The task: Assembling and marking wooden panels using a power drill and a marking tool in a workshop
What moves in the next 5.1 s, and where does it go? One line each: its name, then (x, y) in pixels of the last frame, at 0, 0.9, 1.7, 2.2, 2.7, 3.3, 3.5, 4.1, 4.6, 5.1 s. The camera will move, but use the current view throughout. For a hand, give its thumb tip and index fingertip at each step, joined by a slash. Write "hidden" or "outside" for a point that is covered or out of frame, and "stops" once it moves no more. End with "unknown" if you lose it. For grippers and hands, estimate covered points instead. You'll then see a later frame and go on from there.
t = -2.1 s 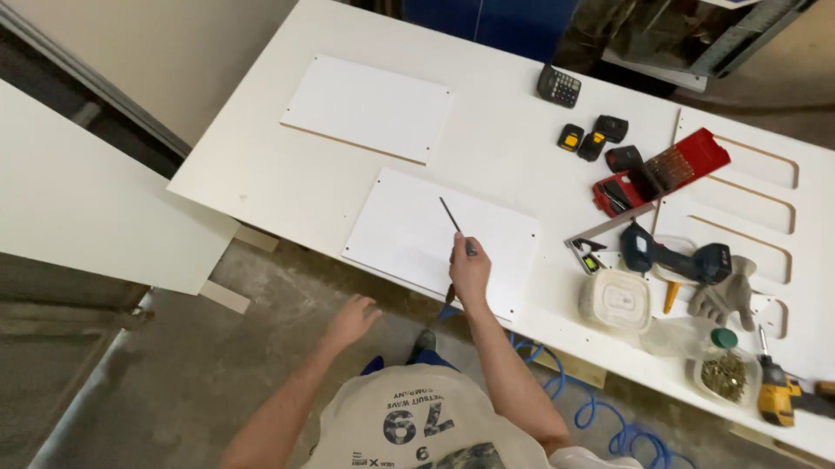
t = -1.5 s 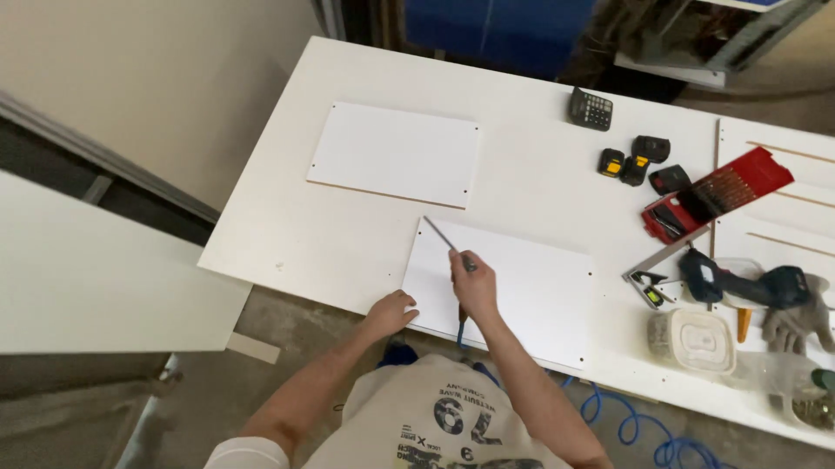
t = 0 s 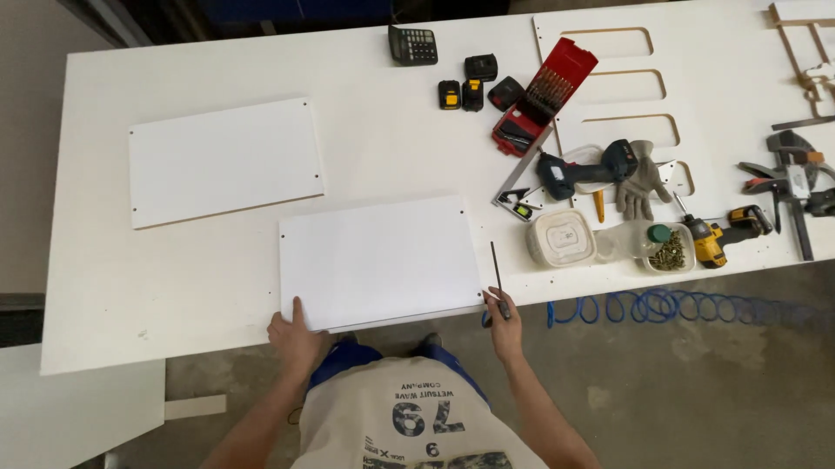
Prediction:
white drilled panel with grey edge: (380, 263) (370, 206) (377, 197) (376, 267) (360, 258) stops
white drilled panel with raw chipboard edge: (226, 162) (226, 162) (226, 162) (226, 162) (226, 162) (231, 160) (227, 163) (199, 151) (190, 140) (169, 93)
air blow gun with long nozzle: (501, 297) (506, 335) (466, 305) (511, 371) (430, 317) (341, 237) (324, 211) (309, 186) (350, 205) (243, 297)
blue coiled air hose: (659, 306) (651, 345) (641, 349) (622, 403) (622, 335) (483, 316) (485, 280) (464, 267) (459, 283) (418, 305)
left hand: (326, 330)/(294, 298) (294, 211)/(297, 199) (348, 208)/(345, 194) (365, 313)/(387, 294) (373, 329)/(388, 303) (170, 215)/(144, 215) (166, 218)/(148, 217) (180, 227)/(142, 195) (132, 190)/(133, 172) (73, 111)/(83, 115)
right hand: (491, 301)/(490, 289) (484, 340)/(487, 338) (444, 310)/(447, 313) (503, 381)/(496, 371) (419, 329)/(418, 327) (313, 254)/(331, 241) (305, 228)/(323, 216) (292, 205)/(310, 191) (334, 215)/(345, 207) (246, 290)/(248, 294)

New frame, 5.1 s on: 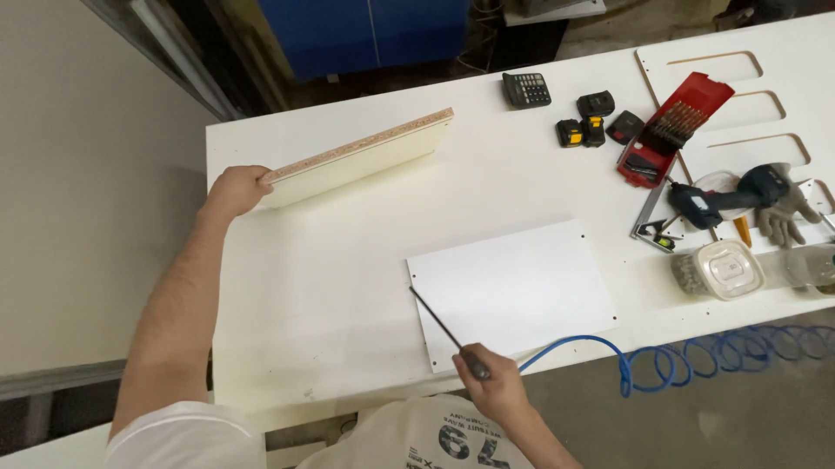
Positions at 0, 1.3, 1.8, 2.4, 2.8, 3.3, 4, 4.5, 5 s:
white drilled panel with raw chipboard edge: (355, 162) (448, 185) (463, 187) (404, 169) (393, 159) (392, 171) (403, 186) stops
air blow gun with long nozzle: (467, 356) (489, 323) (551, 326) (541, 359) (550, 363) (576, 308) (480, 319) (552, 362) outside
blue coiled air hose: (691, 358) (768, 362) (802, 382) (774, 374) (745, 370) (751, 342) (724, 350) (754, 346) outside
left hand: (266, 186)/(268, 188) (384, 203)/(369, 192) (411, 203)/(395, 191) (367, 183)/(373, 187) (363, 170)/(369, 173) (371, 192)/(376, 190) (392, 232)/(395, 219) (417, 254)/(415, 246) (674, 431)/(661, 437)
right hand: (471, 349)/(469, 352) (480, 322)/(483, 319) (546, 325)/(549, 325) (531, 366)/(528, 363) (538, 363)/(535, 372) (561, 306)/(557, 317) (470, 318)/(478, 328) (541, 361)/(535, 359) outside

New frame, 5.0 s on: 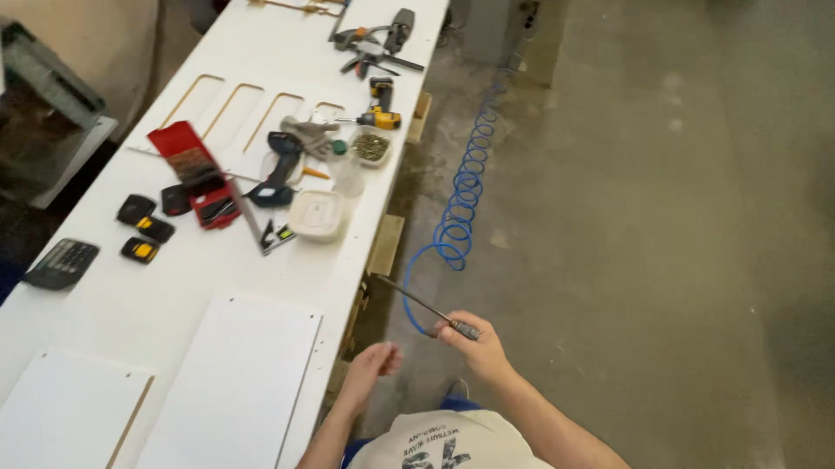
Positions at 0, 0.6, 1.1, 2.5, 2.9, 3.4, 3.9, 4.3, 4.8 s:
air blow gun with long nozzle: (453, 324) (559, 205) (517, 47) hidden hidden hidden hidden hidden hidden
blue coiled air hose: (462, 208) (512, 122) (511, 12) outside outside (465, 0) (465, 0) hidden hidden
left hand: (391, 346)/(400, 352) (486, 135)/(491, 135) outside/(520, 3) outside outside outside (512, 33)/(519, 37) (551, 139)/(558, 140) (508, 254)/(510, 259)
right hand: (440, 330)/(439, 330) (564, 199)/(554, 198) (549, 86)/(546, 91) outside outside outside (515, 32)/(518, 31) (511, 105)/(516, 100) (430, 215)/(431, 217)

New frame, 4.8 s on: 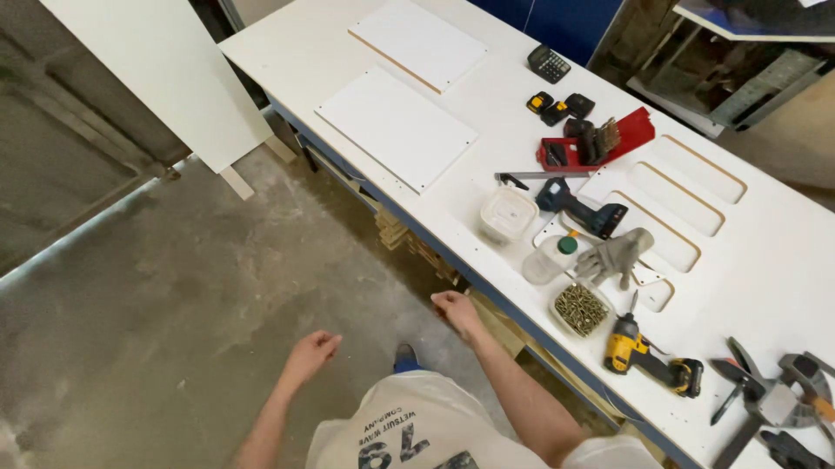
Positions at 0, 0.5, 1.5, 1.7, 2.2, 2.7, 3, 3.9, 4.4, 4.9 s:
white drilled panel with grey edge: (397, 128) (397, 128) (385, 107) (379, 83) (415, 41) (418, 48) (416, 43) (411, 23) (368, 29) (307, 171)
white drilled panel with raw chipboard edge: (417, 43) (417, 43) (417, 43) (417, 43) hidden hidden hidden (383, 40) hidden hidden
left hand: (339, 337)/(337, 344) (304, 160)/(300, 162) (343, 67)/(335, 74) (340, 44)/(333, 46) (380, 15)/(371, 13) (382, 22)/(373, 20) (376, 22)/(363, 23) outside/(360, 11) outside/(341, 7) (357, 120)/(371, 126)
right hand: (432, 293)/(432, 298) (433, 170)/(453, 181) (434, 126)/(433, 146) (426, 100)/(432, 118) (448, 63)/(464, 77) (454, 70)/(469, 83) (448, 59)/(463, 78) (453, 20)/(456, 52) (400, 25)/(412, 63) (238, 204)/(245, 225)

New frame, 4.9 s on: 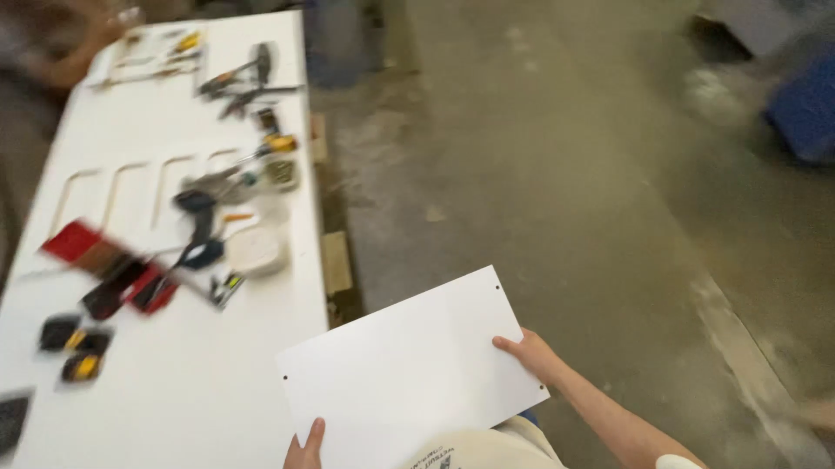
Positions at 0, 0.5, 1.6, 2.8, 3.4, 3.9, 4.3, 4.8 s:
white drilled panel with grey edge: (411, 380) (566, 284) (713, 59) outside outside outside stops
left hand: (320, 417)/(305, 431) (498, 249)/(472, 265) (690, 3)/(673, 19) outside outside outside stops
right hand: (494, 340)/(495, 335) (670, 299)/(660, 306) (776, 70)/(769, 84) outside outside outside outside outside

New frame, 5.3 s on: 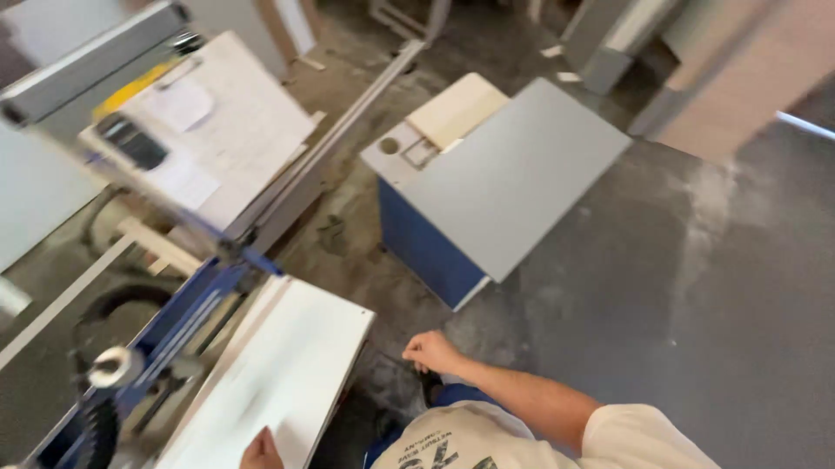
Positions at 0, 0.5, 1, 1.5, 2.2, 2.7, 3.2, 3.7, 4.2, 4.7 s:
left hand: (278, 428)/(267, 431) (608, 370)/(613, 341) (726, 259)/(723, 267) (736, 119)/(734, 127) outside/(677, 6) outside outside outside outside outside
right hand: (406, 352)/(408, 357) (620, 337)/(574, 332) (683, 298)/(708, 268) (726, 200)/(721, 204) (714, 28)/(709, 33) outside outside outside outside outside

